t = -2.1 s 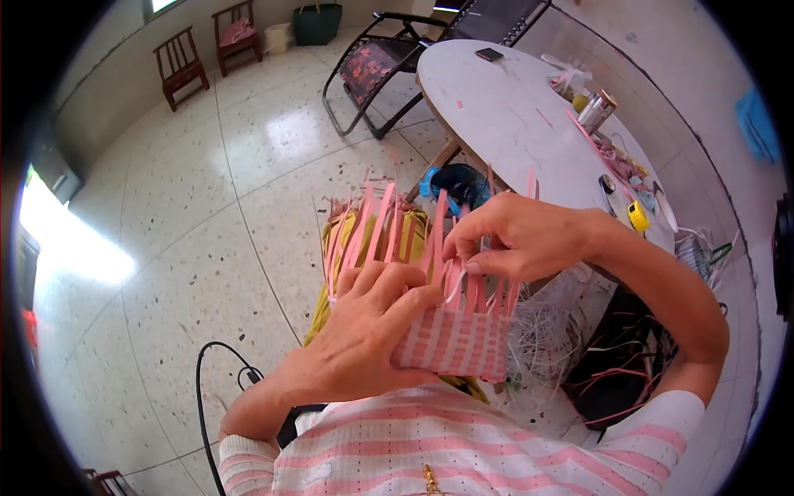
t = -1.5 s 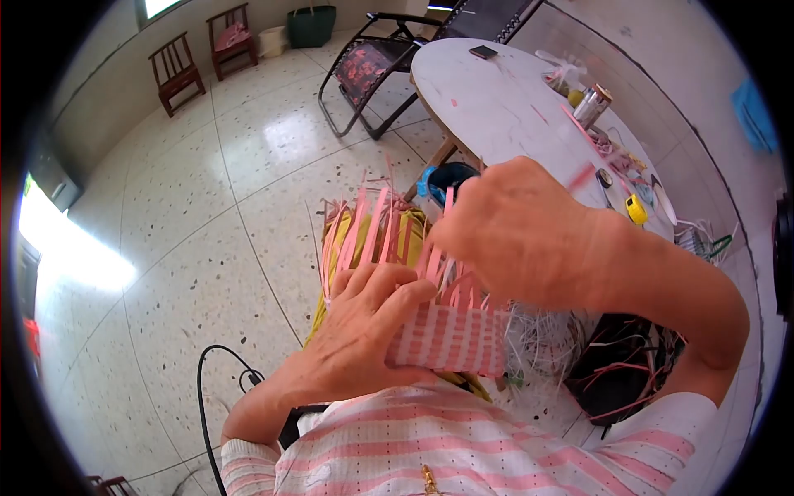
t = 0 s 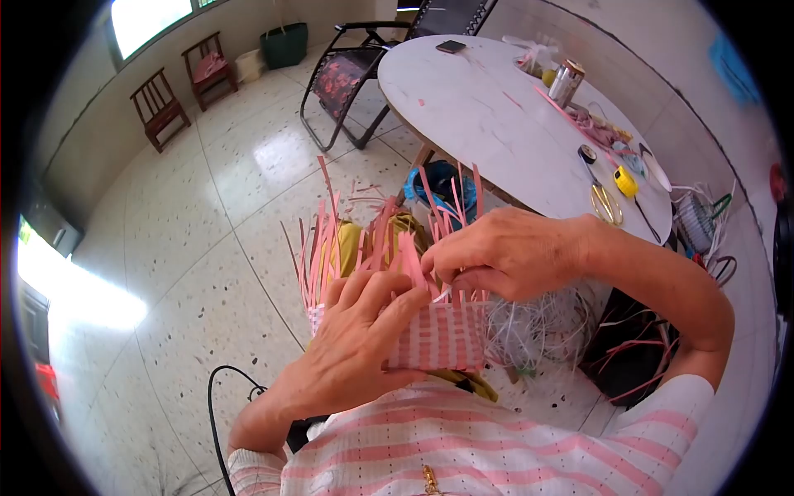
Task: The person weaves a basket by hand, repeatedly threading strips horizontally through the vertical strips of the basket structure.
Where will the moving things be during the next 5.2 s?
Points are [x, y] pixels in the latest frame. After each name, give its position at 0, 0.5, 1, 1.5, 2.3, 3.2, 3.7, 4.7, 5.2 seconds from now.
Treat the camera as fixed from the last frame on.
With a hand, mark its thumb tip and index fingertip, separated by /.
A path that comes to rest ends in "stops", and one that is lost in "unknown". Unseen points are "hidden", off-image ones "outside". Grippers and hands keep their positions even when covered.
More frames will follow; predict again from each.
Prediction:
pink and white woven basket: [403, 316] [406, 317] [402, 314] [409, 320] [329, 291] [362, 331] [339, 346] stops
white weaving strip: [442, 295] [459, 296] [474, 297] [481, 310] [367, 290] [355, 326] [344, 382] [362, 371] [362, 364]
left hand: [413, 376]/[430, 298] [416, 373]/[431, 290] [408, 369]/[424, 293] [438, 383]/[466, 304] [313, 352]/[261, 272] [315, 362]/[291, 338] [335, 377]/[307, 355] [341, 378]/[302, 334] [337, 375]/[304, 332]
right hand: [467, 280]/[451, 284] [453, 275]/[446, 269] [500, 296]/[505, 303] [499, 311]/[491, 318] [409, 338]/[406, 269] [438, 326]/[433, 296] [375, 353]/[363, 321] [359, 360]/[339, 325] [360, 359]/[346, 329]

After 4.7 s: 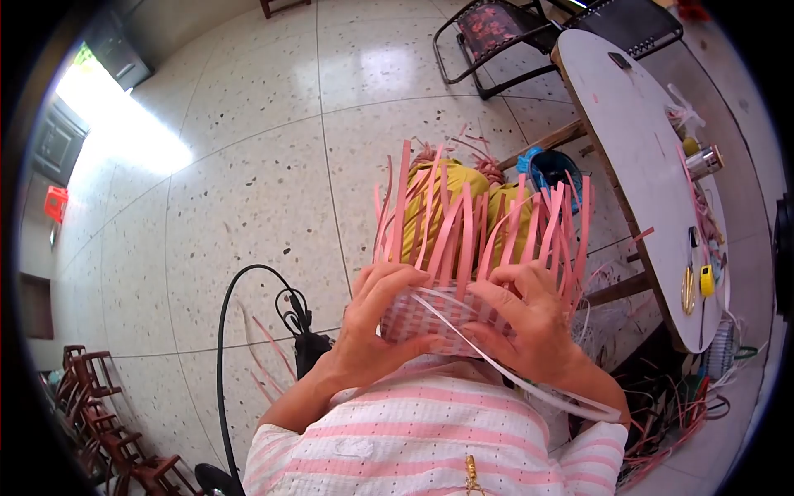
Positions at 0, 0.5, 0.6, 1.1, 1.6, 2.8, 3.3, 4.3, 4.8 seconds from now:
pink and white woven basket: [453, 308] [451, 307] [450, 308] [459, 312] [469, 318] [460, 323] [472, 318] [475, 318] [476, 325]
white weaving strip: [471, 345] [476, 336] [475, 331] [503, 322] [508, 339] [453, 319] [430, 271] [456, 290] [466, 329]
left hand: [434, 338]/[425, 275] [432, 333]/[427, 272] [433, 330]/[429, 273] [436, 324]/[440, 288] [434, 334]/[447, 304] [419, 344]/[398, 295] [422, 352]/[401, 306] [423, 355]/[400, 309] [422, 375]/[427, 313]
right hand: [470, 329]/[475, 284] [469, 327]/[475, 291] [470, 324]/[475, 292] [472, 317]/[473, 292] [475, 330]/[472, 309] [474, 341]/[473, 324] [451, 244]/[453, 231] [490, 292]/[511, 299] [489, 342]/[495, 351]

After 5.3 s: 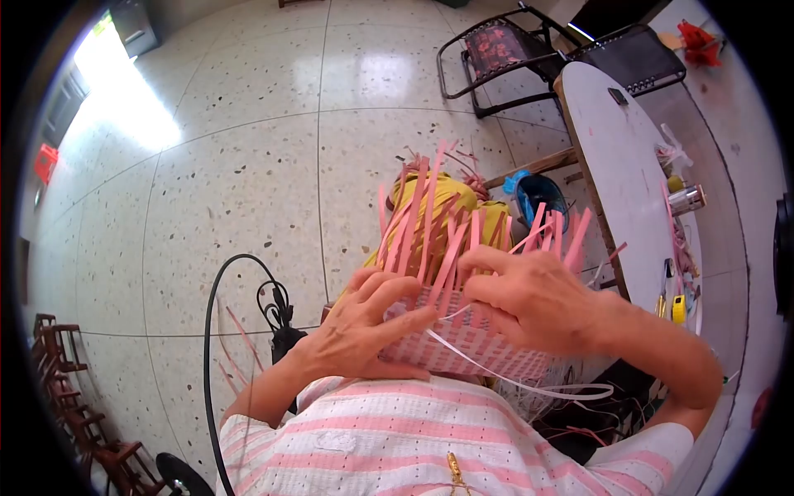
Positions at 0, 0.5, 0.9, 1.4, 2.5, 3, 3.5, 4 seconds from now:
white weaving strip: [459, 312] [450, 299] [446, 299] [442, 301] [466, 306] [490, 321] [492, 323] [493, 306]
left hand: [423, 371]/[436, 314] [422, 369]/[436, 308] [422, 369]/[431, 309] [422, 368]/[432, 308] [423, 369]/[440, 301] [422, 372]/[443, 309] [428, 367]/[452, 305] [442, 369]/[465, 309]
right hand: [487, 307]/[489, 301] [478, 286]/[470, 278] [468, 286]/[457, 278] [458, 288]/[449, 280] [487, 301]/[496, 315] [515, 326]/[519, 345] [508, 332]/[507, 353] [524, 299]/[521, 295]

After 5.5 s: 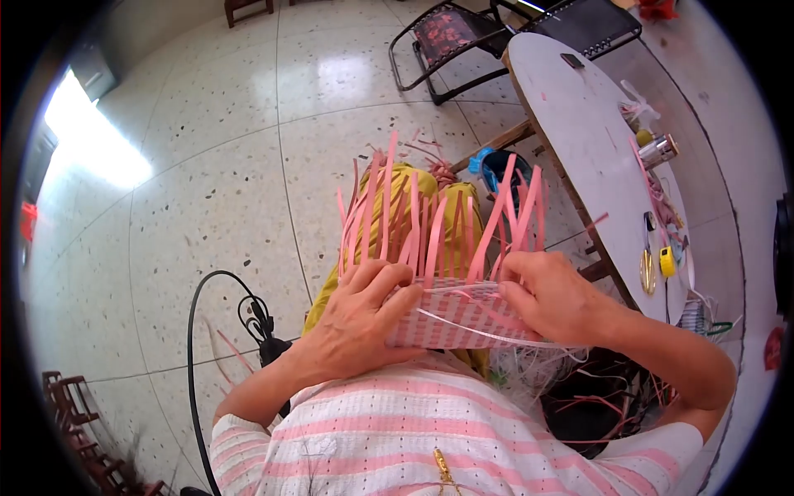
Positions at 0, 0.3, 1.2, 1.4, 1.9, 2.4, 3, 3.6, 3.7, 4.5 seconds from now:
white weaving strip: [474, 286] [468, 280] [485, 287] [483, 294] [487, 299] [476, 291] [507, 297] [486, 252] [490, 255] [474, 231]
left hand: [414, 347]/[422, 292] [411, 340]/[416, 283] [410, 342]/[420, 281] [422, 348]/[439, 278] [427, 353]/[450, 291] [430, 352]/[439, 300] [423, 342]/[440, 281] [423, 337]/[442, 278] [425, 337]/[443, 278] [415, 341]/[436, 259]
right hand: [506, 286]/[516, 292] [509, 302]/[513, 289] [518, 305]/[521, 319] [513, 308]/[514, 321] [517, 295]/[514, 293] [509, 278]/[506, 273] [537, 313]/[539, 316] [480, 344]/[492, 271] [477, 344]/[486, 270] [473, 335]/[475, 277]

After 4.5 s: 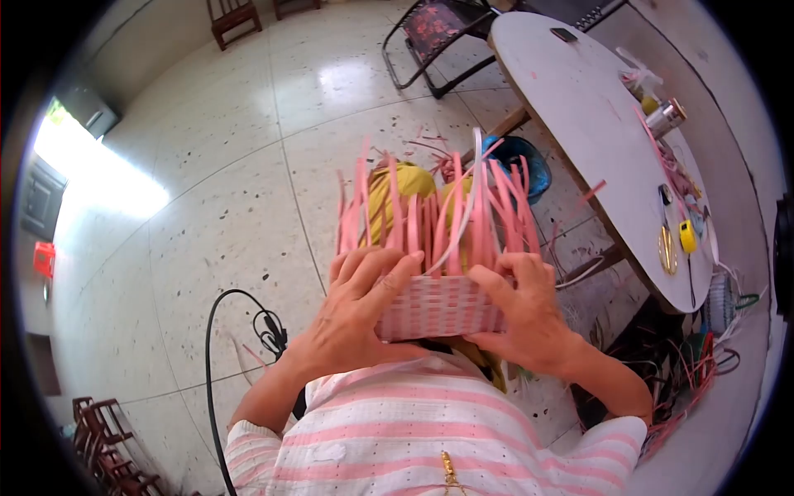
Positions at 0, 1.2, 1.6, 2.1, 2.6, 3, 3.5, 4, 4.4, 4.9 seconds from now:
pink and white woven basket: [440, 295] [419, 296] [418, 292] [420, 296] [420, 298] [428, 297] [429, 298] [421, 301] [417, 305] [413, 307]
white weaving strip: [462, 229] [372, 268] [420, 137] [415, 127] [375, 259] [366, 262] [376, 272] [379, 270] [399, 278] [403, 293]
left hand: [412, 347]/[420, 264] [379, 334]/[352, 276] [376, 334]/[355, 278] [380, 334]/[354, 275] [380, 337]/[354, 273] [379, 335]/[362, 274] [381, 342]/[368, 277] [378, 343]/[367, 272] [384, 344]/[369, 278] [390, 347]/[362, 280]
right hand: [473, 337]/[466, 278] [394, 249]/[405, 254] [369, 215]/[363, 210] [364, 244]/[367, 236] [398, 230]/[413, 228] [381, 246]/[407, 260] [394, 257]/[407, 270] [398, 247]/[400, 252] [423, 265]/[423, 259] [426, 296]/[427, 299]

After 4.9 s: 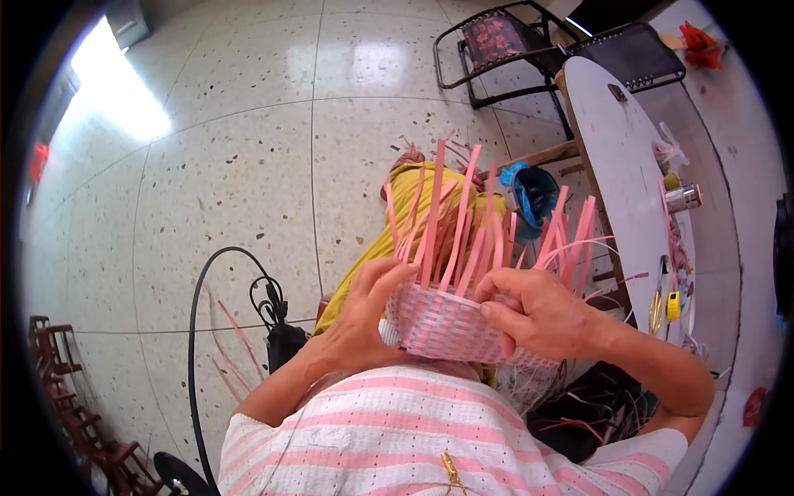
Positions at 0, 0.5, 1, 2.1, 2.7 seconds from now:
pink and white woven basket: [466, 316] [478, 325] [485, 319] [481, 321] [484, 328]
white weaving strip: [464, 301] [482, 310] [584, 191] [480, 304] [493, 316]
left hand: [423, 349]/[419, 278] [432, 362]/[460, 298] [437, 361]/[457, 299] [432, 359]/[454, 295] [441, 362]/[481, 303]
right hand: [490, 310]/[484, 312] [509, 321]/[503, 315] [483, 271]/[484, 263] [499, 311]/[511, 323] [507, 325]/[501, 335]

